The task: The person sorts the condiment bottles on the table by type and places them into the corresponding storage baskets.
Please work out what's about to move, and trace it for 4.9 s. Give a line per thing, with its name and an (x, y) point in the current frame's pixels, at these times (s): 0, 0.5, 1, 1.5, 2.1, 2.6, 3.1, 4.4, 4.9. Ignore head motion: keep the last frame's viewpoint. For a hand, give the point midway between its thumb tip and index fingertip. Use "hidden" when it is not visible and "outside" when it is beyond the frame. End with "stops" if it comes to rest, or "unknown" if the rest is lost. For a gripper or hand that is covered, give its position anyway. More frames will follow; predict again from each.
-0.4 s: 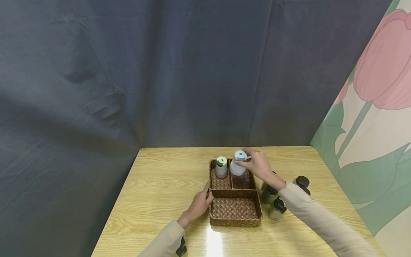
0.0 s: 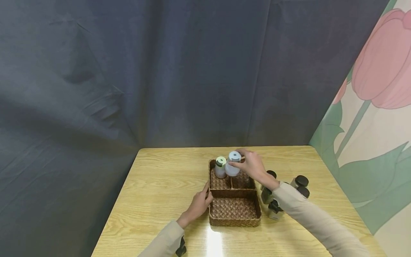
shaker bottle with light blue lid: (233, 163) (227, 166) (224, 169) (222, 175) stops
right hand: (236, 158) (230, 160) (226, 163) (224, 169) (225, 173) stops

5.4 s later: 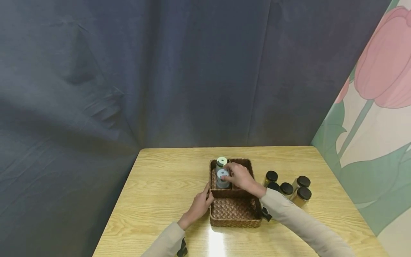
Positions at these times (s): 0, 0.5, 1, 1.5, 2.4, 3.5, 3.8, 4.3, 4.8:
right hand: (227, 173) (230, 173) (236, 171) (245, 170) (261, 172) (273, 175) stops

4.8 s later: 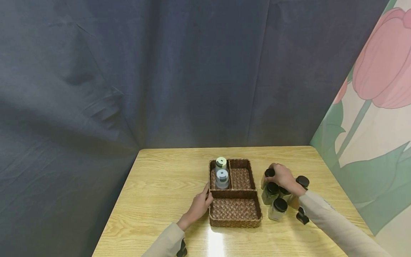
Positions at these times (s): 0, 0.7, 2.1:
black-lidded jar of yellow spice: (267, 178) (267, 178) (264, 163)
right hand: (272, 175) (272, 174) (268, 157)

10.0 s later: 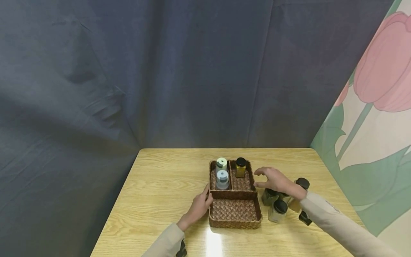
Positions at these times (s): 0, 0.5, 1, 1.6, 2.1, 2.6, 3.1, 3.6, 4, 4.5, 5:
black-lidded jar of green herbs: (270, 196) (270, 196) (270, 194) (269, 193) (268, 192) (268, 188) (267, 180) (266, 174) (264, 171) (259, 167) (253, 167)
right hand: (259, 179) (265, 187) (270, 193) (272, 192) (273, 190) (271, 185) (270, 177) (269, 169) (268, 166) (263, 162) (256, 163)

